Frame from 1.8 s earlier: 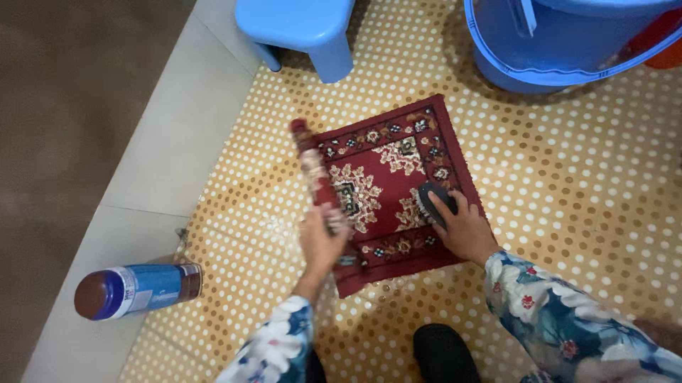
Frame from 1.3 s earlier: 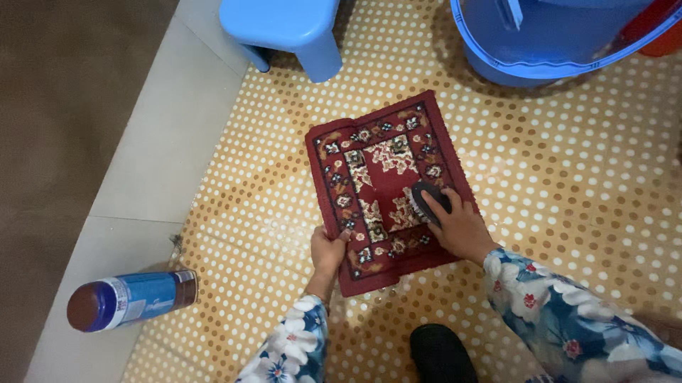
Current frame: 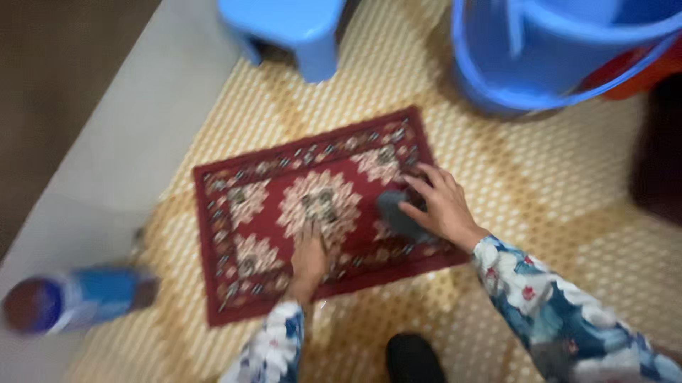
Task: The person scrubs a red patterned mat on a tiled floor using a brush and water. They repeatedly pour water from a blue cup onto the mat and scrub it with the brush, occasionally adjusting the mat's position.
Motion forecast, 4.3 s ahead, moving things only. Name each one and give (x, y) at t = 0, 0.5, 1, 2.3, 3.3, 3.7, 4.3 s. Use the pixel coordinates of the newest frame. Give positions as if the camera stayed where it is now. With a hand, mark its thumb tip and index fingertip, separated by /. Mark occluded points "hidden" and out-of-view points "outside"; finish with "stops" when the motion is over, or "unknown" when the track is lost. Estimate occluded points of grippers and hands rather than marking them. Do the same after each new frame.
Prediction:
red patterned mat: (322, 210) (315, 225) stops
blue plastic cup with handle: (565, 11) (565, 11) outside outside (80, 255) (7, 277) (4, 276)
left hand: (332, 250)/(308, 223) (340, 264)/(319, 230) (339, 267)/(320, 233) (140, 108)/(183, 145) (128, 221)/(117, 226) (108, 226)/(92, 216) (100, 230)/(83, 225)
right hand: (407, 203)/(410, 174) outside outside/(613, 1) (169, 162)/(215, 131) (252, 186)/(240, 197) (226, 184)/(209, 199) (226, 194)/(223, 206)

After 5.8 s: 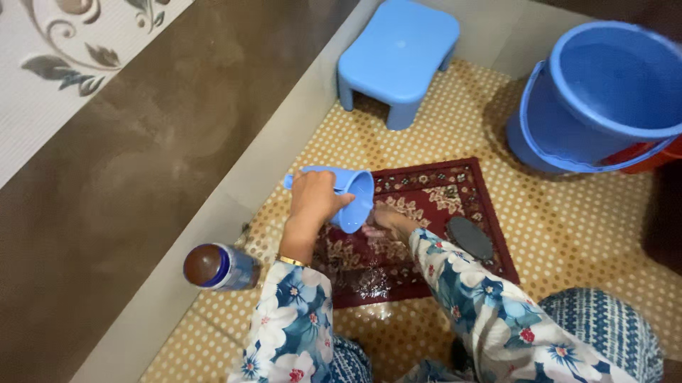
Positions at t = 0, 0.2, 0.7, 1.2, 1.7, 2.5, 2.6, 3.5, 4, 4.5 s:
dark scrub brush with white bristles: (470, 238) (470, 238) (470, 238) (470, 238) (470, 238) (470, 238) (470, 238) (320, 198) (454, 158) (446, 178)
blue plastic cup with handle: (343, 197) (361, 188) (325, 173) (369, 164) (365, 170) (661, 65) (661, 64) (606, 63) (578, 63) (578, 63)
left hand: (352, 198)/(330, 189) (370, 183)/(346, 180) (346, 175)/(325, 170) (394, 193)/(383, 182) (361, 157)/(349, 169) (396, 198)/(383, 201) (385, 207)/(373, 208) (315, 254)/(307, 231) (315, 249)/(308, 235) (332, 251)/(318, 222)
right hand: (368, 212)/(363, 214) (385, 200)/(382, 204) (358, 187)/(351, 197) (379, 189)/(378, 189) (392, 187)/(395, 159) (637, 87)/(665, 79) (636, 94)/(661, 79) (312, 210)/(317, 186) (439, 164)/(451, 141) (436, 192)/(444, 191)

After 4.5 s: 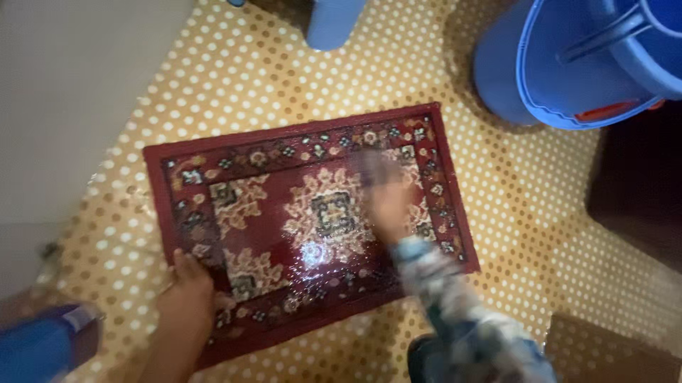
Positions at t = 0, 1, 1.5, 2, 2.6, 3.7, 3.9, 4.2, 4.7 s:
dark scrub brush with white bristles: (373, 172) (285, 265) (421, 241) (323, 241) (191, 280) (260, 180) (183, 249) (339, 148) (235, 177)
left hand: (218, 297)/(187, 257) (209, 287)/(200, 270) (192, 298)/(188, 266) (200, 368)/(151, 329) outside/(193, 354) (215, 349)/(197, 327) (232, 321)/(185, 271) (244, 315)/(197, 254) (246, 310)/(196, 249)
right hand: (360, 191)/(369, 188) (298, 282)/(297, 255) (396, 248)/(419, 222) (313, 267)/(317, 232) (216, 296)/(165, 299) (257, 201)/(258, 165) (181, 269)/(166, 231) (339, 174)/(337, 137) (263, 191)/(253, 161)

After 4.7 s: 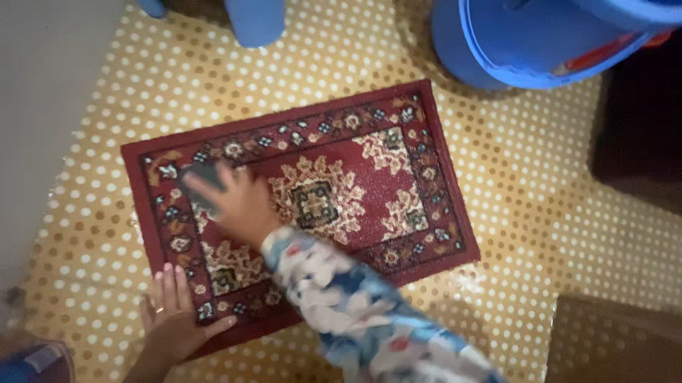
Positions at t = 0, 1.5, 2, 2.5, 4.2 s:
red patterned mat: (309, 211) (332, 223) (366, 216) (362, 222) (347, 223)
dark scrub brush with white bristles: (205, 186) (427, 253) (410, 227) (270, 289) (424, 148)
left hand: (235, 320)/(177, 263) (202, 296)/(182, 299) (303, 264)/(279, 253) (263, 313)/(246, 317) (262, 311)/(237, 276)
right hand: (235, 197)/(219, 167) (423, 253)/(418, 222) (408, 224)/(410, 206) (272, 309)/(262, 259) (407, 158)/(429, 124)

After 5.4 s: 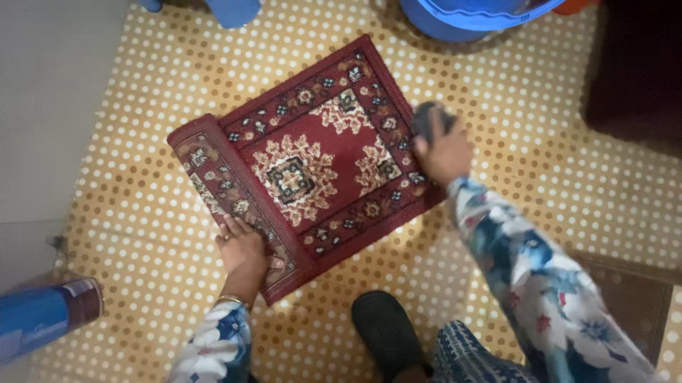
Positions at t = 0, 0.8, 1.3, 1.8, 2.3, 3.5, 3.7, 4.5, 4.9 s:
red patterned mat: (311, 172) (311, 172) (311, 172) (311, 172) (311, 172) (319, 173) (330, 177) (347, 158) (310, 169)
dark scrub brush with white bristles: (432, 126) (278, 148) (365, 58) (375, 81) (358, 171) (362, 199) (321, 215) (400, 165) (357, 180)
left hand: (277, 262)/(235, 217) (258, 259)/(237, 225) (256, 248)/(239, 225) (258, 260)/(223, 225) (271, 265)/(230, 223) (250, 242)/(243, 251) (249, 242)/(249, 241) (322, 208)/(306, 212) (275, 215)/(271, 212)
right hand: (416, 140)/(435, 109) (273, 172)/(271, 144) (341, 73)/(353, 38) (360, 97)/(371, 63) (356, 193)/(372, 163) (355, 211)/(366, 179) (322, 207)/(310, 203) (395, 172)/(408, 140) (355, 183)/(365, 155)

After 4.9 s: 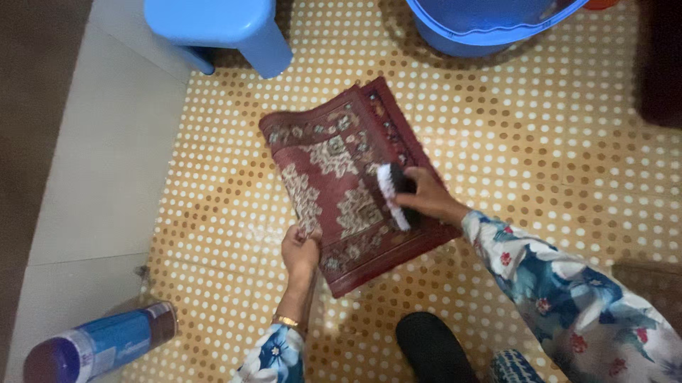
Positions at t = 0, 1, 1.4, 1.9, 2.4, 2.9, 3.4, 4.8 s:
red patterned mat: (352, 186) (363, 186) (360, 184) (360, 184) (360, 184) (364, 188) (336, 192) (336, 192)
dark scrub brush with white bristles: (397, 196) (400, 176) (327, 194) (293, 128) (367, 263) (422, 179) (298, 201) (413, 192)
left hand: (319, 230)/(316, 227) (367, 203)/(321, 183) (400, 271)/(369, 236) (398, 275)/(368, 240) (311, 239)/(319, 236) (376, 219)/(335, 185) (342, 282)/(298, 245) (410, 217)/(377, 206)
right hand: (394, 199)/(405, 172) (396, 181)/(397, 164) (341, 215)/(309, 192) (302, 152)/(280, 126) (390, 284)/(351, 264) (414, 182)/(422, 153) (291, 225)/(290, 188) (414, 176)/(410, 165)

